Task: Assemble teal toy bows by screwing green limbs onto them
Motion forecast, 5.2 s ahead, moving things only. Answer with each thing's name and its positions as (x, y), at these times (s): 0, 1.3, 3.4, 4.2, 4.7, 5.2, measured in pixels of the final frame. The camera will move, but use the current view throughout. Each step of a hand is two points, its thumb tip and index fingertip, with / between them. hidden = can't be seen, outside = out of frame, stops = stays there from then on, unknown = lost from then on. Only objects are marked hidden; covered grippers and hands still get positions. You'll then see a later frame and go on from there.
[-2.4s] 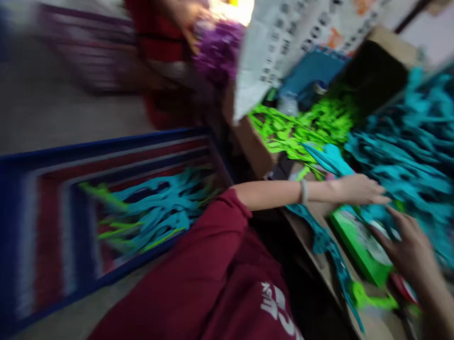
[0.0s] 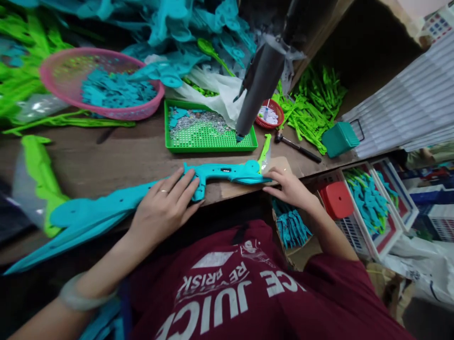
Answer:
teal bow shell with round center boss: (195, 181) (199, 162) (178, 180) (184, 173) stops
gray electric screwdriver: (260, 85) (258, 44) (193, 160) (146, 54) (229, 164) hidden
left hand: (197, 201)/(202, 179) (222, 187)/(226, 170) (186, 201)/(202, 198) (194, 193)/(198, 178) (196, 194)/(199, 179) (225, 187)/(228, 173)
right hand: (265, 186)/(263, 178) (244, 99)/(236, 89) (153, 187)/(167, 176) (159, 87)/(169, 78) (182, 196)/(187, 178) unknown

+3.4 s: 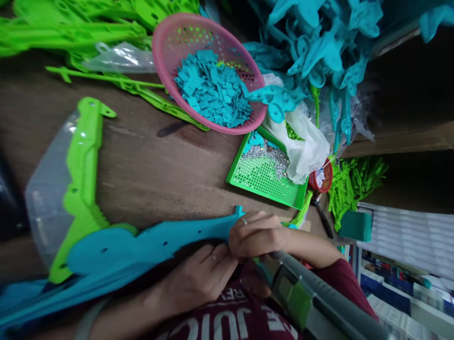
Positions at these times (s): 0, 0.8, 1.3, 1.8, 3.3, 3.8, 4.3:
teal bow shell with round center boss: (231, 231) (245, 232) (247, 234) (249, 235) (285, 255) (284, 248) (273, 234)
gray electric screwdriver: (312, 297) (345, 164) (347, 321) hidden (389, 177) (383, 178) (364, 167)
left hand: (228, 266)/(238, 258) (236, 253)/(248, 234) (237, 254)/(249, 238) (269, 262)/(278, 244) (266, 156)/(262, 155) (285, 226)/(275, 227) (282, 229)/(272, 234)
right hand: (242, 297)/(247, 262) (305, 166)/(311, 151) (260, 313)/(271, 282) unknown

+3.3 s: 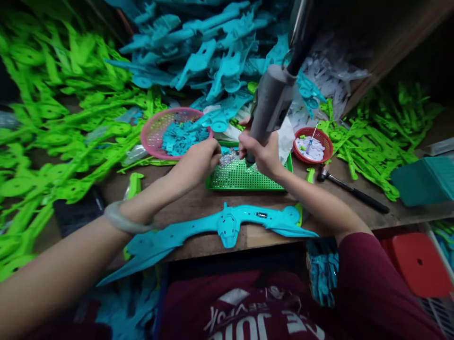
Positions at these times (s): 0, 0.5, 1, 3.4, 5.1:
teal bow shell with round center boss: (228, 225) (234, 221) (234, 213) (218, 227) (216, 224)
gray electric screwdriver: (268, 109) (292, 112) (278, 110) (259, 197) (272, 134)
left hand: (217, 157)/(219, 158) (253, 205)/(253, 211) (262, 211)/(258, 219) (262, 240)/(268, 232) (284, 239)/(291, 225)
right hand: (237, 136)/(238, 127) (257, 133)/(255, 127) (247, 140)/(255, 130) (229, 221)/(224, 205) (225, 194)/(230, 189)

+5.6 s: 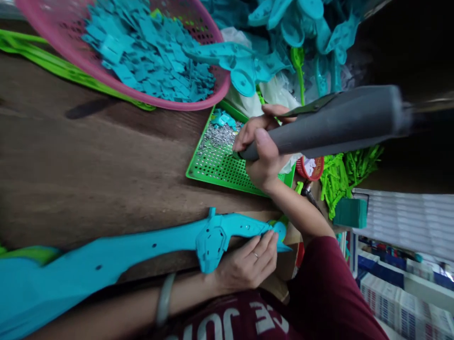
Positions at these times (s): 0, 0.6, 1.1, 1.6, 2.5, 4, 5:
teal bow shell with round center boss: (211, 242) (230, 247) (242, 274) (236, 277) (234, 273) (212, 273) (195, 243)
green bow limb with clear blade: hidden (311, 209) (311, 209) (299, 230) (307, 243) (314, 242) (295, 225)
green bow limb with clear blade: hidden hidden hidden outside (46, 170) hidden outside
gray electric screwdriver: (326, 125) (360, 268) (366, 186) (334, 132) (334, 132) (334, 132) (307, 134)
left hand: (272, 263)/(276, 247) (265, 269)/(275, 268) (260, 294)/(274, 288) (274, 255)/(268, 253) (272, 291)/(250, 280) (285, 269)/(275, 256) (270, 266)/(275, 252)
right hand: (266, 132)/(272, 112) (292, 262)/(288, 233) (324, 217)/(288, 189) (288, 247)/(280, 241) (308, 249)/(295, 244) (278, 264)/(273, 256) (258, 120)/(251, 101)

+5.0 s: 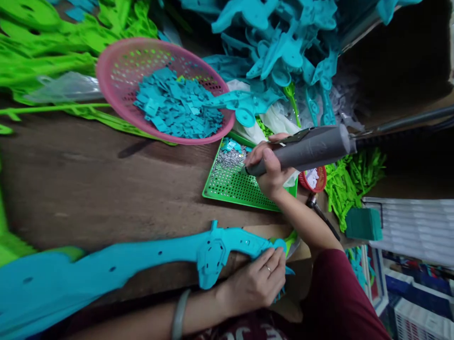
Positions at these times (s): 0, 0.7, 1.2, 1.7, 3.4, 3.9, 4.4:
teal bow shell with round center boss: (211, 256) (210, 253) (210, 254) (224, 259) (213, 247) (238, 248) (231, 253)
gray electric screwdriver: (305, 151) (403, 285) (377, 286) (394, 199) hidden (402, 245) (392, 218)
left hand: (281, 280)/(286, 265) (269, 279)/(295, 269) (276, 281)/(300, 273) (250, 197)/(252, 199) (272, 273)/(282, 260) (294, 250)/(292, 222) (249, 196)/(249, 198)
right hand: (260, 145)/(254, 130) (321, 261)/(307, 232) (296, 269)/(288, 246) (339, 217)/(350, 171) unknown

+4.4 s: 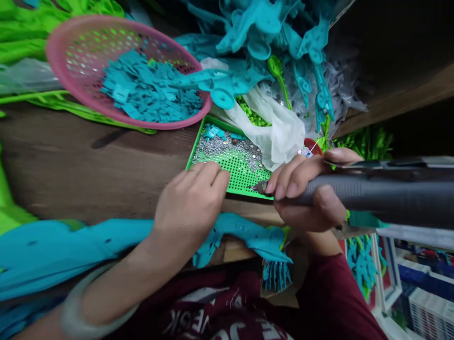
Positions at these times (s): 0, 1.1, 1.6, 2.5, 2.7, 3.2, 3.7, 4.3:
teal bow shell with round center boss: (206, 241) (206, 241) (206, 239) (205, 234) (205, 235) (211, 230) (211, 236) (216, 229)
gray electric screwdriver: (376, 192) (396, 210) (313, 152) (361, 238) (372, 258) (388, 189) (303, 140) (411, 310)
left hand: (227, 181)/(230, 185) (218, 181)/(222, 193) (257, 250)/(266, 236) (268, 261)/(277, 246) (269, 261)/(276, 247) (273, 255)/(279, 243) (276, 263)/(276, 252) (275, 256)/(277, 251)
right hand: (322, 194)/(329, 169) (296, 198)/(317, 165) (270, 153)/(283, 141) unknown

